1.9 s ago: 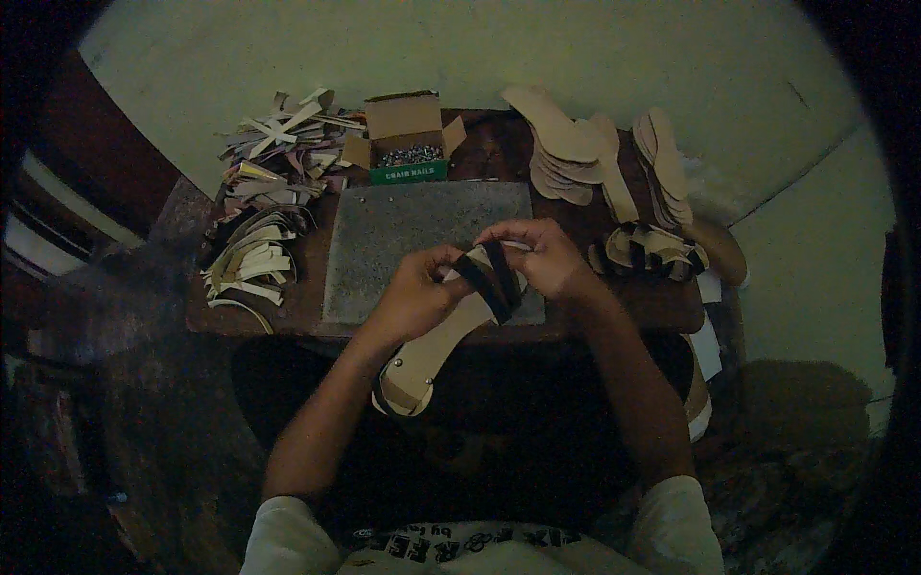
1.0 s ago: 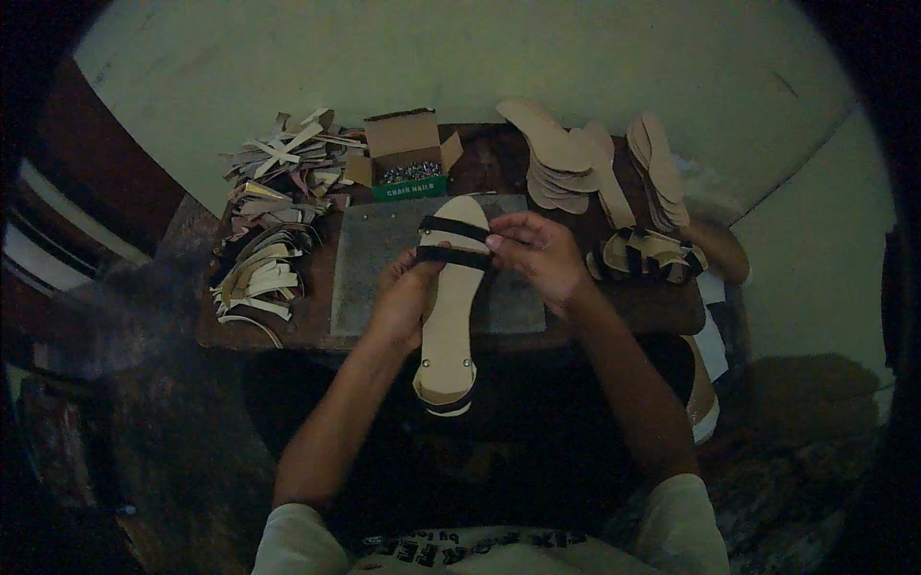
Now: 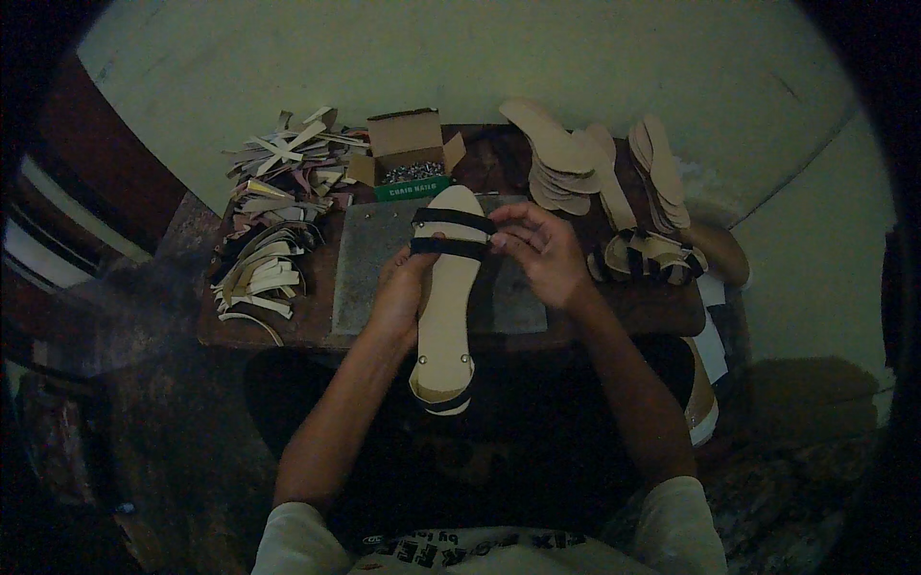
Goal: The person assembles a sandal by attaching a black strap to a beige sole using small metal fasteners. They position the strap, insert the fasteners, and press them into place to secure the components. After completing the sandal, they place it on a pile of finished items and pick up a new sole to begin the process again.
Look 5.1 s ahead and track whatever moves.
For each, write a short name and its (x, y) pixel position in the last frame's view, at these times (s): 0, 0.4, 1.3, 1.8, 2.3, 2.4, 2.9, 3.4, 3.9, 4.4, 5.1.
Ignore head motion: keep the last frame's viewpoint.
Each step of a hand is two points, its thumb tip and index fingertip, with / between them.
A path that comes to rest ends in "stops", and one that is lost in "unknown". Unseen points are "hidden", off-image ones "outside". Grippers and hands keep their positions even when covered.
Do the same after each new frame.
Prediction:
beige sandal with black straps: (446, 299) (447, 299) (448, 308) (445, 338) (447, 339) (448, 342) (452, 339) (444, 304) (452, 312) (436, 300) (346, 261)
left hand: (438, 251)/(449, 240) (438, 243)/(449, 237) (443, 261)/(451, 251) (464, 299)/(475, 294) (471, 295)/(482, 291) (473, 294)/(483, 291) (472, 288)/(478, 283) (435, 253)/(444, 251) (441, 258)/(440, 256) (425, 247)/(425, 243) (309, 217)/(311, 209)
right hand: (495, 241)/(492, 218) (496, 239)/(492, 216) (491, 244)/(485, 229) (524, 333)/(478, 251) (515, 316)/(478, 260) (508, 307)/(476, 258) (497, 276)/(474, 247) (503, 234)/(487, 211) (492, 240)/(479, 237) (477, 201)/(474, 200) (433, 172)/(428, 168)

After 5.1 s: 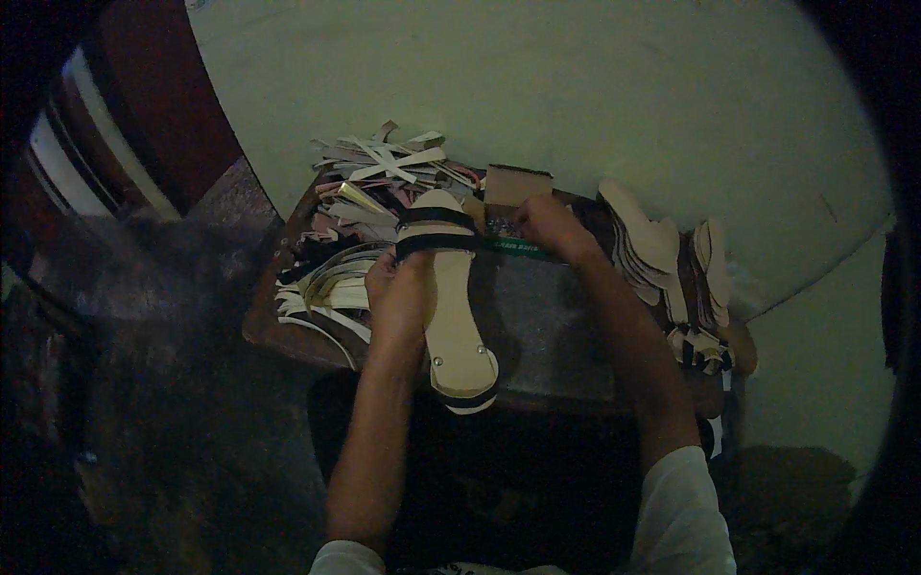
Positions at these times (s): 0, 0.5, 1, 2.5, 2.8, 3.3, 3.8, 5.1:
beige sandal with black straps: (450, 302) (454, 299) (467, 307) (545, 343) (552, 343) (533, 352) (513, 389) (512, 382)
small metal nail: hidden hidden (526, 224) (593, 311) (600, 309) (600, 308) (582, 336) (582, 349)
left hand: (425, 248)/(422, 239) (436, 242)/(432, 237) (456, 252)/(453, 245) (551, 306)/(540, 296) (555, 311)/(541, 303) (547, 315)/(539, 307) (546, 339)/(545, 331) (544, 338)/(546, 329)
right hand: (526, 230)/(520, 224) (523, 228)/(521, 221) (531, 224)/(533, 220) (597, 311)/(590, 299) (605, 310)/(597, 299) (609, 311)/(605, 302) (585, 344)/(574, 336) (588, 358)/(581, 352)

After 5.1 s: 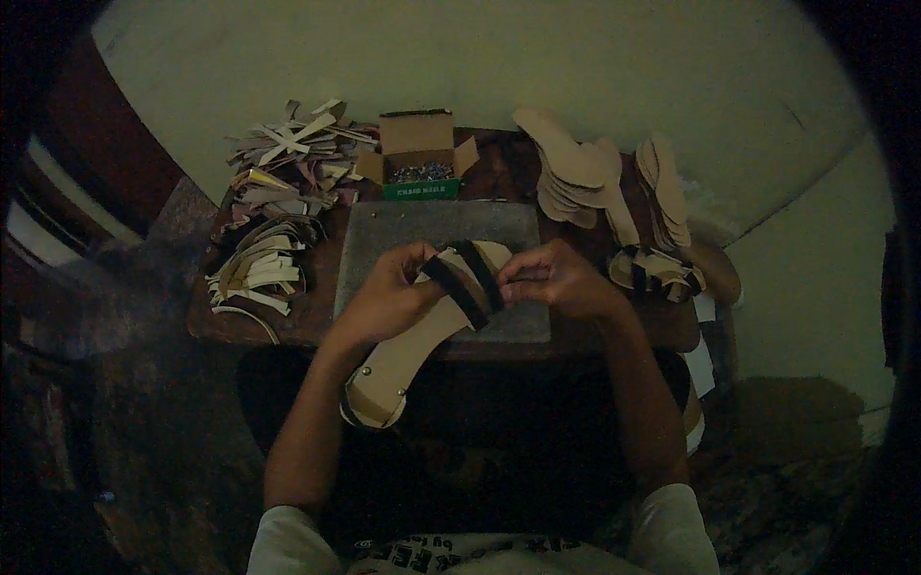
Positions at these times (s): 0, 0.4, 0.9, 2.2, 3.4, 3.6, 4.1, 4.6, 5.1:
beige sandal with black straps: (422, 333) (430, 184) (426, 208) (424, 199) (397, 234) (394, 233) (385, 236) stops
small metal nail: (499, 287) (494, 271) (488, 252) (475, 251) (480, 258) (481, 260) (467, 273) stops
left hand: (448, 281)/(451, 270) (446, 240)/(454, 232) (472, 259)/(471, 248) (456, 253)/(457, 232) (435, 259)/(444, 247) (432, 257)/(439, 242) (422, 251)/(428, 230) (441, 251)/(450, 234) (437, 253)/(450, 236)
right hand: (506, 297)/(500, 291) (528, 229)/(518, 220) (495, 249)/(494, 238) (486, 255)/(486, 245) (500, 264)/(495, 250) (500, 265)/(497, 251) (489, 279)/(485, 266) stops

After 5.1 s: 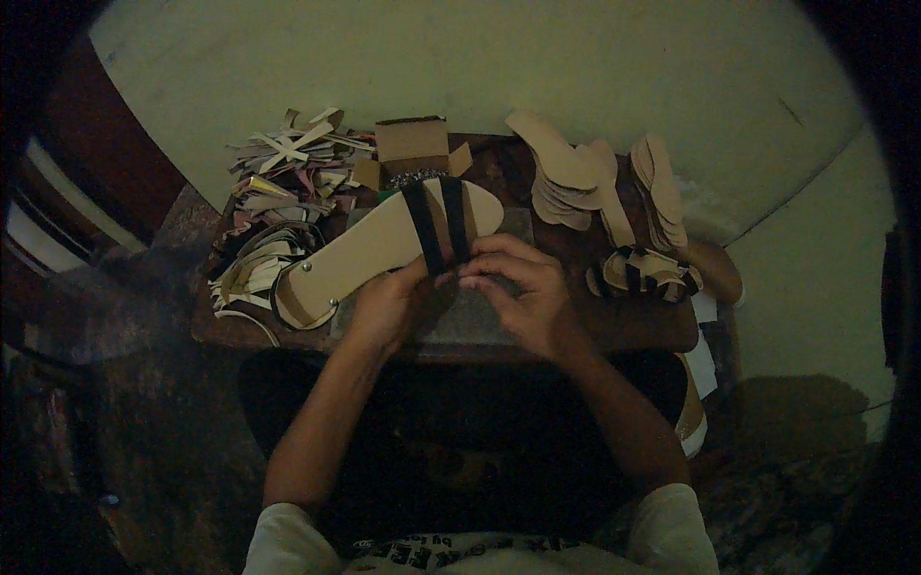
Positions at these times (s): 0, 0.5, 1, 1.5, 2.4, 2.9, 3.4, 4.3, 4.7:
beige sandal with black straps: (381, 241) (375, 239) (390, 245) (395, 261) (398, 258) (401, 253) stops
small metal nail: (458, 277) (481, 256) (480, 264) hidden hidden hidden hidden hidden hidden
left hand: (431, 257)/(444, 241) (424, 249)/(435, 242) (428, 263)/(434, 259) (429, 298)/(437, 267) (456, 273)/(441, 260) (452, 265)/(445, 252) stops
right hand: (475, 282)/(473, 270) (486, 266)/(485, 251) (489, 270)/(488, 257) (497, 268)/(492, 250) (506, 278)/(509, 252) (504, 274)/(503, 259) (504, 273)/(504, 258) (495, 281)/(492, 266) (490, 276)/(490, 266)

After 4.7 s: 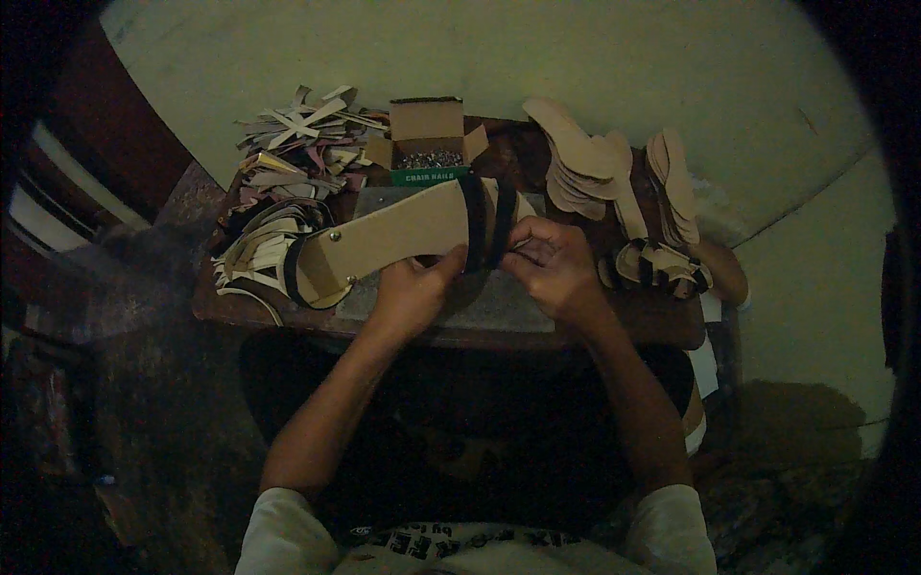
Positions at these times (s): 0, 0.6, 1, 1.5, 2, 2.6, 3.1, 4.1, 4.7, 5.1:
left hand: (464, 247)/(454, 236) (461, 247)/(453, 234) (457, 247)/(449, 236) (459, 252)/(447, 246) (453, 252)/(444, 246) (464, 248)/(454, 237) (464, 257)/(455, 250) (464, 248)/(456, 237) (446, 238)/(452, 227) (450, 240)/(455, 232)

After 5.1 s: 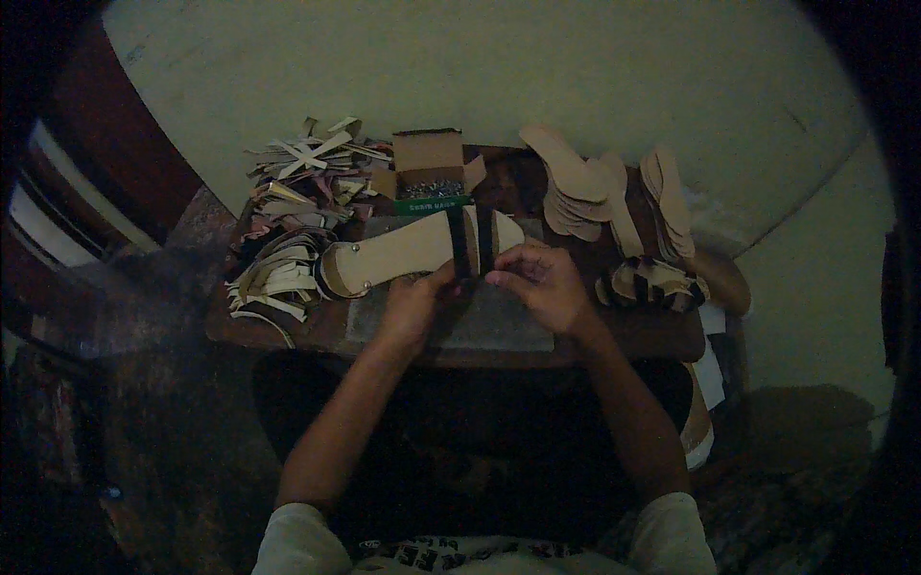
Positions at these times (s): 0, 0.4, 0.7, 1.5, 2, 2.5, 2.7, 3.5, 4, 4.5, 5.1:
beige sandal with black straps: (420, 249) (422, 253) (426, 255) (499, 191) (514, 216) (577, 236) (609, 268) (659, 270) (675, 251) (647, 331) (634, 319)
left hand: (453, 267)/(458, 259) (457, 271)/(451, 260) (460, 275)/(456, 264) (411, 232)/(418, 219) (433, 246)/(422, 224) (470, 270)/(476, 257) (507, 285)/(511, 274) (599, 256)/(599, 254) (606, 248)/(604, 242) (590, 327)/(586, 319) (570, 315)/(570, 305)
right hand: (492, 281)/(497, 270) (502, 258)/(502, 223) (505, 260)/(505, 223) (589, 211)/(586, 198) (598, 210)/(598, 198) (662, 221)/(658, 210) (688, 254)/(685, 244) (713, 281)/(710, 275) (727, 271)/(723, 266) (692, 336)/(695, 337) (686, 327)/(688, 328)

